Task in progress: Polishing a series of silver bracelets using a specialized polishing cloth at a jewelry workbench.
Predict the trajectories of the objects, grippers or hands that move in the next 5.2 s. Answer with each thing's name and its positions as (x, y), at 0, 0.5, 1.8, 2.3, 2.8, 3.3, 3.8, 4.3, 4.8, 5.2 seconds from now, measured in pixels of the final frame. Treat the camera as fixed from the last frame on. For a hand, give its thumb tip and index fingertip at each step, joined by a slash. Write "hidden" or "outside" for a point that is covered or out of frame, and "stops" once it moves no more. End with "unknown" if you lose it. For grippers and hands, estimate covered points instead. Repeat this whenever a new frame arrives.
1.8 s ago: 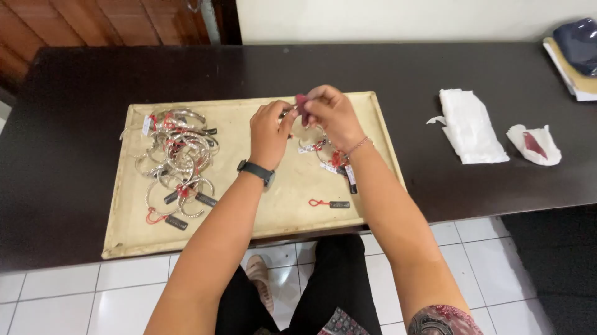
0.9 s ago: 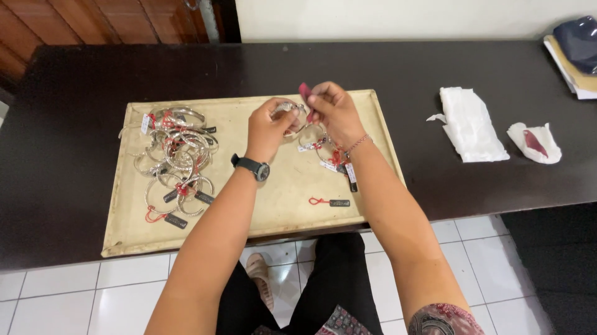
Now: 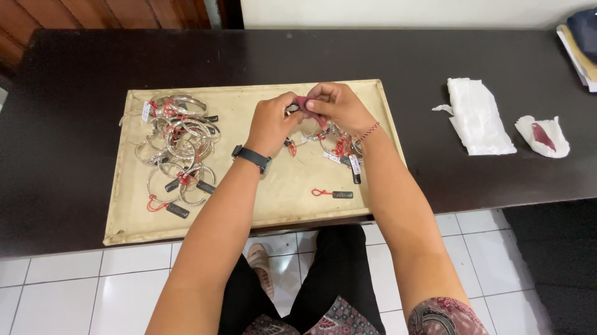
maroon polishing cloth: (309, 108) (310, 106) (309, 109) (310, 112) (312, 112) (316, 113) (309, 114) (306, 116) (325, 92) (318, 86)
silver bracelet with black tag: (294, 112) (294, 109) (295, 114) (296, 113) (297, 115) (301, 113) (293, 115) (291, 115) (298, 83) (295, 88)
left hand: (304, 116)/(302, 110) (305, 110)/(303, 106) (283, 107)/(289, 97) (284, 107)/(288, 97) (284, 110)/(287, 99) (299, 108)/(292, 102) (283, 91)/(284, 87) (281, 89)/(282, 86) (275, 86)/(275, 73) (298, 90)/(290, 64)
right hand: (307, 106)/(306, 102) (308, 107)/(307, 101) (304, 107)/(302, 100) (305, 112)/(303, 104) (305, 114)/(305, 106) (310, 116)/(310, 106) (304, 118)/(305, 110) (301, 120)/(303, 111) (325, 91)/(325, 81) (316, 89)/(315, 82)

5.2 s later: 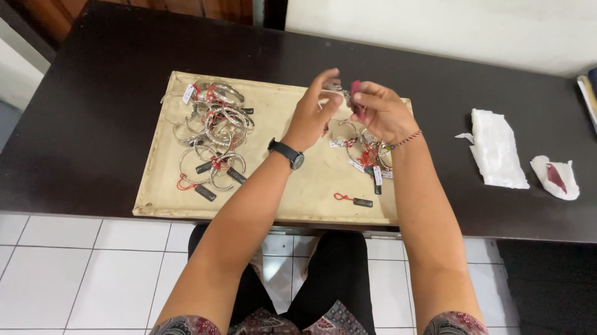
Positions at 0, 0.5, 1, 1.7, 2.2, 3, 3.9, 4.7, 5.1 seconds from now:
maroon polishing cloth: (356, 95) (382, 128) (357, 139) (362, 106) (345, 108) (349, 108) stops
silver bracelet with black tag: (335, 94) (292, 97) (238, 117) (246, 123) stops
silver bracelet with white tag: (344, 132) (344, 132) (345, 137) (351, 89) (336, 92) (338, 113) (342, 119) (341, 115) (341, 112)
left hand: (341, 96)/(335, 70) (303, 93)/(293, 87) (232, 109)/(244, 109) (332, 96)/(334, 77) (342, 107)/(335, 100) (334, 121)/(340, 111) (348, 122)/(343, 111) (343, 123)/(342, 120) (340, 123)/(340, 119)
right hand: (354, 98)/(354, 91) (386, 125)/(383, 123) (364, 140)/(351, 143) (357, 104)/(357, 96) (343, 109)/(343, 102) (348, 104)/(351, 106) (350, 102)/(349, 111) (344, 105)/(348, 109) (343, 106)/(346, 109)

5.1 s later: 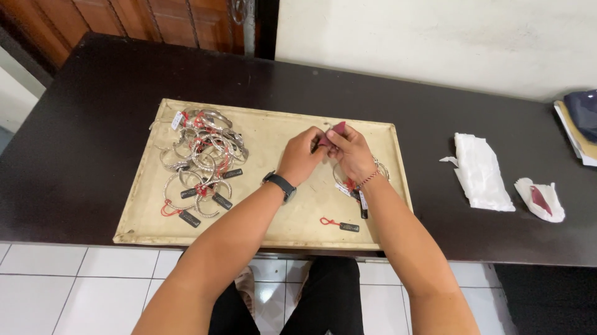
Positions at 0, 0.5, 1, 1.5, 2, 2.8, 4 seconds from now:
left hand: (324, 147)/(325, 143) (332, 148)/(330, 143) (331, 150)/(328, 145) (326, 145)/(325, 141) (328, 143)/(328, 141) (330, 139)/(329, 140) (323, 130)/(322, 137)

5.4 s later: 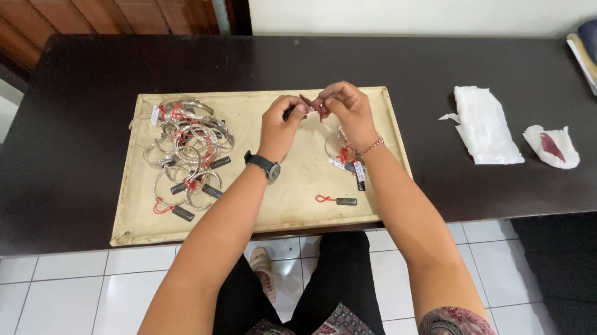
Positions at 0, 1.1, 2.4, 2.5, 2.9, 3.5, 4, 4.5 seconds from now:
maroon polishing cloth: (316, 105) (307, 114) (293, 142) (292, 145) (294, 148) (315, 141) (316, 156) (316, 147)
silver bracelet with white tag: (309, 109) (294, 113) (287, 135) (287, 137) (289, 138) (306, 133) (311, 150) (307, 141)
left hand: (303, 104)/(307, 105) (285, 102)/(290, 100) (281, 112)/(286, 135) (281, 113)/(285, 135) (284, 116)/(288, 138) (302, 106)/(300, 133) (308, 123)/(306, 148) (298, 116)/(305, 136)
right hand: (325, 100)/(320, 95) (304, 105)/(303, 113) (285, 137)/(290, 146) (285, 138)/(289, 147) (286, 138)/(292, 148) (305, 130)/(308, 142) (310, 153)/(315, 160) (314, 144)/(316, 155)

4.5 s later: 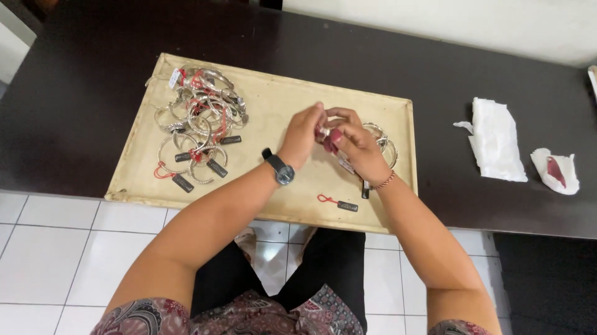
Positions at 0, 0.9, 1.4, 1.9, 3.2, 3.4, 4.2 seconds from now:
left hand: (319, 104)/(322, 126) (319, 101)/(316, 124) (331, 112)/(340, 129) (330, 111)/(336, 130) (325, 97)/(331, 122) (334, 110)/(332, 132) (326, 108)/(323, 131)

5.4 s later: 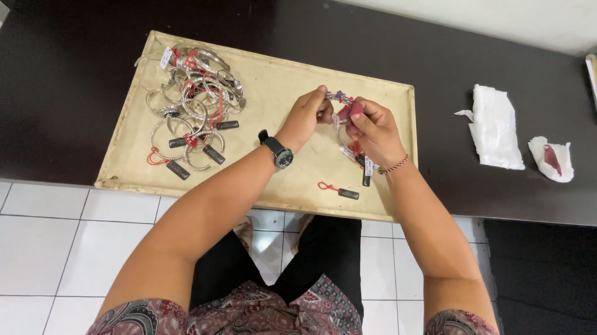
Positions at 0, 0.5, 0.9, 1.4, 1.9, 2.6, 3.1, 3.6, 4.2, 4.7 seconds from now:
silver bracelet with white tag: (339, 98) (339, 102) (337, 106) (340, 106) (342, 104) (343, 108) (342, 115) (338, 115) (337, 111) (346, 97)
left hand: (323, 86)/(326, 108) (335, 88)/(339, 83) (331, 88)/(338, 100) (335, 94)/(338, 103) (335, 94)/(343, 96) (339, 102)/(346, 105) (339, 106)/(345, 112) (332, 106)/(341, 110) (328, 108)/(343, 106) (335, 100)/(345, 92)
right hand: (351, 111)/(352, 121) (345, 114)/(347, 127) (347, 111)/(349, 118) (351, 112)/(352, 116) (352, 105)/(353, 117) (352, 110)/(353, 117) (349, 115)/(354, 122) (349, 116)/(351, 126) (346, 118)/(346, 121) (361, 101)/(362, 108)

